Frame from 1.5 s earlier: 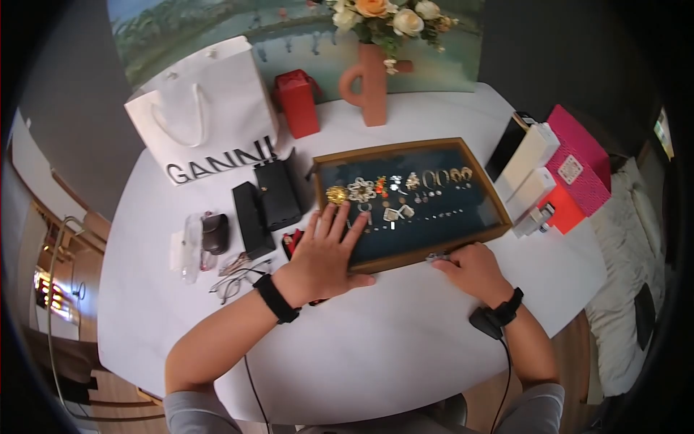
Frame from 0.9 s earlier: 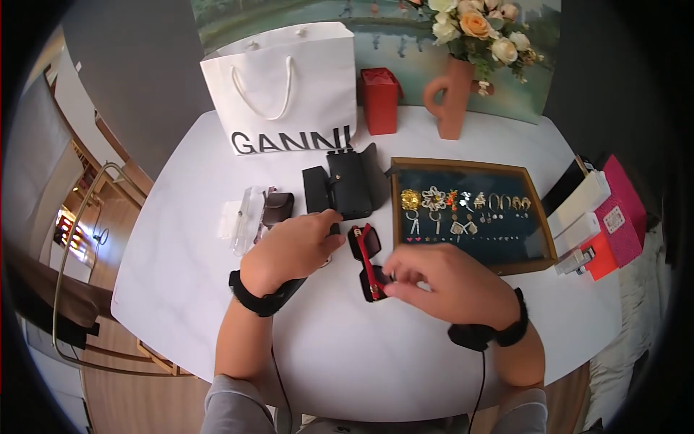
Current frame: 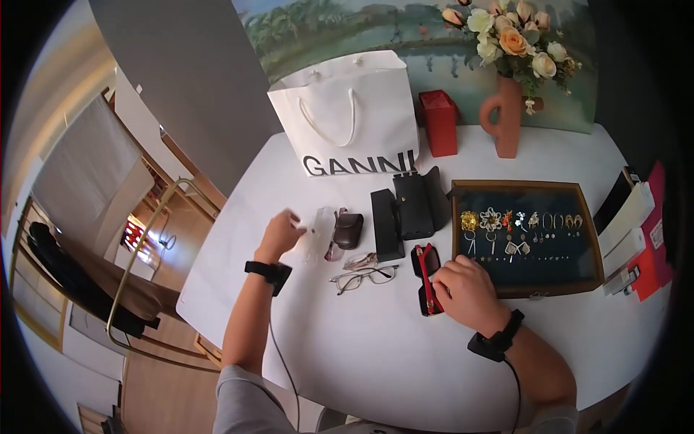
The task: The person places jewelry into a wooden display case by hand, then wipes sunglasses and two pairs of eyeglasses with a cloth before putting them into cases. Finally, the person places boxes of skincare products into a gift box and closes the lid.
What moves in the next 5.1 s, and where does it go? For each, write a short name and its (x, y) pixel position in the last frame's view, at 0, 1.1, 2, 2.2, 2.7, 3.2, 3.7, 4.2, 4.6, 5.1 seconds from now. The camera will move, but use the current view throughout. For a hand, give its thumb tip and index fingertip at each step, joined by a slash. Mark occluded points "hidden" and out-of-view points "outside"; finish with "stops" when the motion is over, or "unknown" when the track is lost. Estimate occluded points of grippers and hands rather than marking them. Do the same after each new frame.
dark sunglasses with red arms: (427, 280) (427, 280) (425, 260) (422, 288) (418, 300) (446, 234) (422, 326) (385, 247) (414, 343) (409, 249)
white cleaning cloth: (300, 239) (477, 255) (445, 257) (450, 254) (452, 254) (428, 277) (444, 276) (406, 297) (464, 286) (396, 308)
left hand: (304, 229)/(295, 222) (459, 277)/(454, 260) (424, 263)/(448, 249) (433, 276)/(454, 263) (436, 294)/(453, 281) (419, 288)/(445, 267) (446, 325)/(459, 285) (378, 243)/(413, 232) (429, 321)/(447, 304) (419, 289)/(429, 266)
right hand: (441, 284)/(442, 284) (476, 250)/(470, 230) (434, 313)/(431, 253) (426, 330)/(433, 249) (425, 337)/(438, 246) (400, 369)/(393, 297) (427, 339)/(447, 236) (383, 394)/(372, 323) (437, 348)/(458, 236) (401, 383)/(389, 305)

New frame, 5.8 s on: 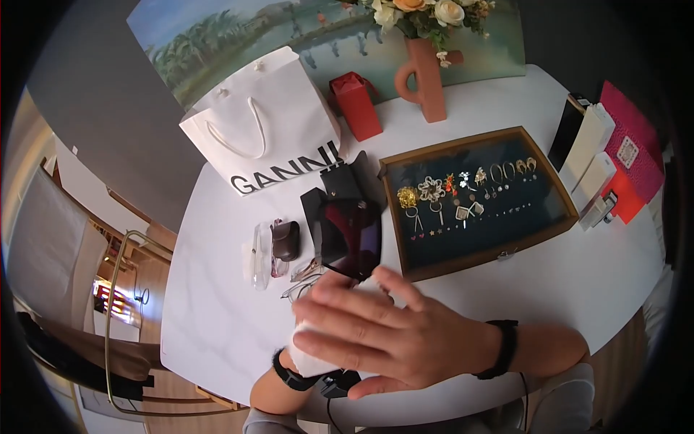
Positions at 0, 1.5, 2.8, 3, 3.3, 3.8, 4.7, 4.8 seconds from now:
dark sunglasses with red arms: (349, 258) (363, 250) (379, 350) (389, 331) (355, 250) (355, 340) (368, 321) (378, 310)
white cleaning cloth: (320, 342) (317, 306) (339, 305) (381, 281) (317, 317) (335, 295) (348, 236) (349, 236)
left hand: (345, 285)/(360, 269) (359, 299)/(365, 271) (391, 315)/(407, 299) (391, 301)/(408, 308) (354, 276)/(363, 254) (371, 307)/(381, 261) (385, 316)/(393, 283) (377, 307)/(395, 303)
right hand: (351, 398)/(309, 322) (350, 390)/(316, 305) (360, 378)/(343, 260) (371, 354)/(372, 217) (345, 393)/(316, 298) (349, 365)/(341, 257) (362, 352)/(347, 242) (368, 344)/(364, 223)

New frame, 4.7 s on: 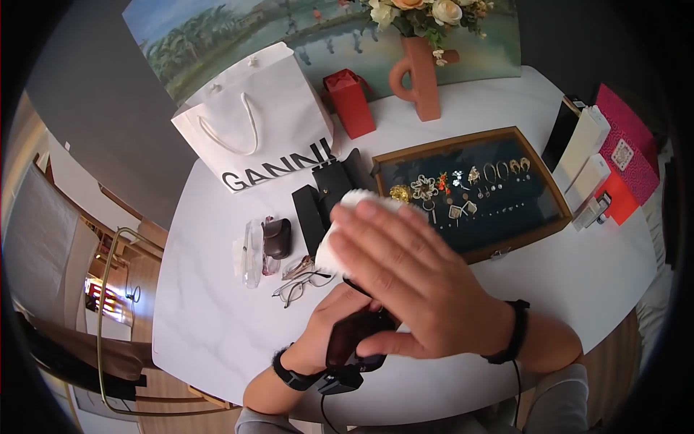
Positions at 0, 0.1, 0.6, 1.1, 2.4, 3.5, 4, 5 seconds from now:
dark sunglasses with red arms: (361, 320) (371, 309) (329, 271) (366, 328) (351, 260) (357, 260) (341, 256) (380, 317)
white cleaning cloth: (342, 233) (344, 233) (313, 316) (348, 271) (298, 314) (303, 294) (296, 312) (371, 292)
left hand: (378, 315)/(387, 282) (370, 306)/(388, 302) (317, 266)/(344, 274) (398, 335)/(399, 299) (336, 303)/(360, 273) (334, 285)/(360, 280) (327, 297)/(355, 266) (379, 312)/(398, 295)
right hand: (357, 352)/(341, 240) (363, 344)/(358, 220) (344, 419)/(297, 351) (358, 357)/(346, 238) (348, 398)/(307, 316) (348, 402)/(302, 321) (345, 398)/(305, 306) (368, 338)/(372, 202)

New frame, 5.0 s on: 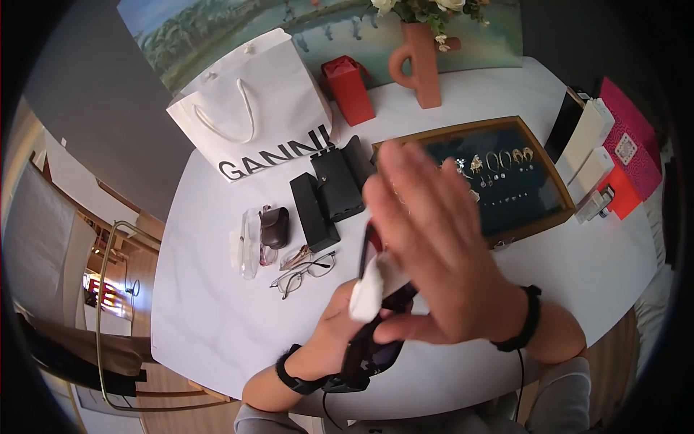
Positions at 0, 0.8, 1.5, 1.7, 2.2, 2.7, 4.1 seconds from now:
dark sunglasses with red arms: (382, 309) (355, 270) (382, 287) (378, 311) (317, 260) (378, 310) (477, 139)
white cleaning cloth: (374, 284) (316, 388) (447, 224) (382, 273) (309, 302) (447, 309) (501, 207)
left hand: (382, 305)/(400, 286) (339, 260)/(368, 268) (370, 272)/(380, 290) (376, 287)/(392, 289) (303, 249)/(341, 239) (365, 284)/(368, 300) (333, 157)/(325, 161)
right hand: (370, 334)/(374, 187) (331, 384)/(287, 349) (462, 235)/(447, 202) (402, 273)/(364, 231) (344, 372)/(322, 359) (392, 257)/(368, 236) (496, 121)/(480, 115)

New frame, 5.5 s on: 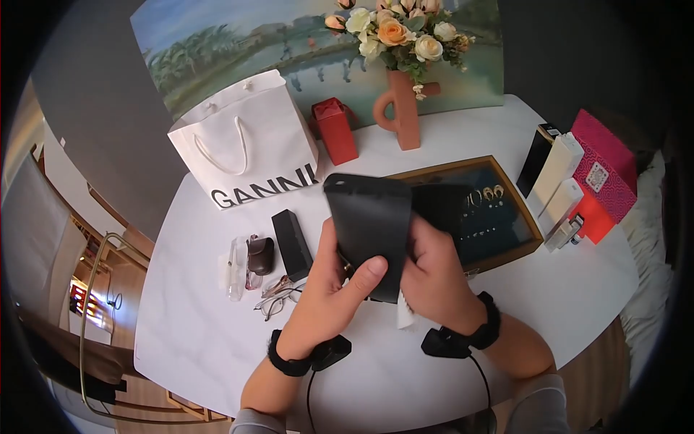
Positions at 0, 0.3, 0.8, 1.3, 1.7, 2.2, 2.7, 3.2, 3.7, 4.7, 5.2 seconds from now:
dark sunglasses with red arms: hidden (388, 214) (361, 213) (380, 183) hidden hidden hidden hidden hidden hidden hidden
white cleaning cloth: (404, 311) (436, 274) (428, 274) (442, 255) (433, 276) (421, 304) (426, 272) (431, 303) (410, 302) (410, 312) (417, 317)
black leather glasses case with flap: (371, 233) (349, 219) (359, 224) (352, 228) (360, 227) (342, 229) (338, 235) (361, 249) (361, 240) (377, 241) (382, 243)
left hand: (391, 263)/(363, 213) (347, 228)/(341, 209) (317, 216)/(362, 211) (327, 231)/(351, 204) (332, 235)/(349, 206) (337, 234)/(342, 208) (345, 248)/(349, 210) (368, 267)/(353, 212) (370, 280)/(349, 215) (354, 260)/(363, 216) (356, 261)/(362, 223)
right hand: (389, 247)/(378, 222) (423, 227)/(423, 204) (418, 217)/(418, 200) (417, 226)/(409, 188) (411, 241)/(389, 204) (416, 240)/(405, 197) (442, 219)/(434, 204) (404, 257)/(402, 248) (375, 256)/(396, 258) (377, 252)/(380, 212) (373, 269)/(374, 223)

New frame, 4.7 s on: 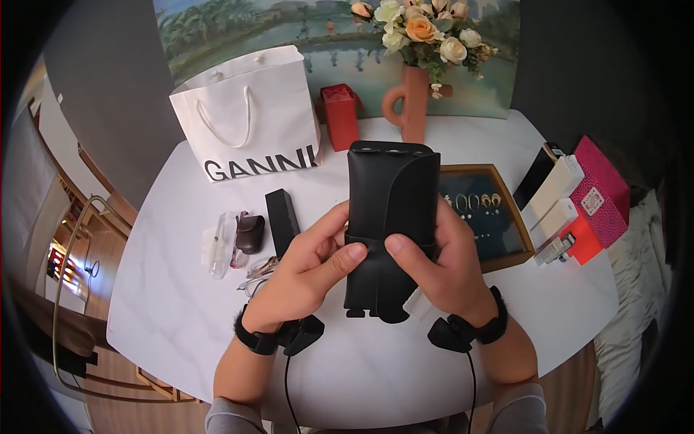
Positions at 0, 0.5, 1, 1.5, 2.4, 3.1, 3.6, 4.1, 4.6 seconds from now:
white cleaning cloth: (418, 304) (423, 310) (411, 331) (398, 321) (369, 295) (363, 302) (374, 217) (351, 219) (285, 264)
black leather glasses case with flap: (391, 228) (393, 231) (312, 197) (336, 207) stops
thin wire-frame eyeglasses: (255, 285) (255, 285) (255, 285) (255, 285) (293, 292) (292, 287) (441, 325) (382, 275) (272, 259)
left hand: (365, 245)/(376, 202) (366, 247)/(373, 208) (302, 175)/(311, 179) (307, 185)/(300, 166) (277, 288)/(273, 276) (269, 279)/(269, 278) (334, 254)/(355, 256) (338, 243)/(350, 262) (302, 233)/(322, 235)
right hand: (391, 239)/(396, 198) (383, 257)/(387, 210) (352, 268)/(367, 249) (360, 310)/(358, 299) (376, 275)/(376, 269) (366, 280)/(366, 275) (387, 263)/(388, 246) (349, 296)/(350, 211) (316, 366)/(291, 306)

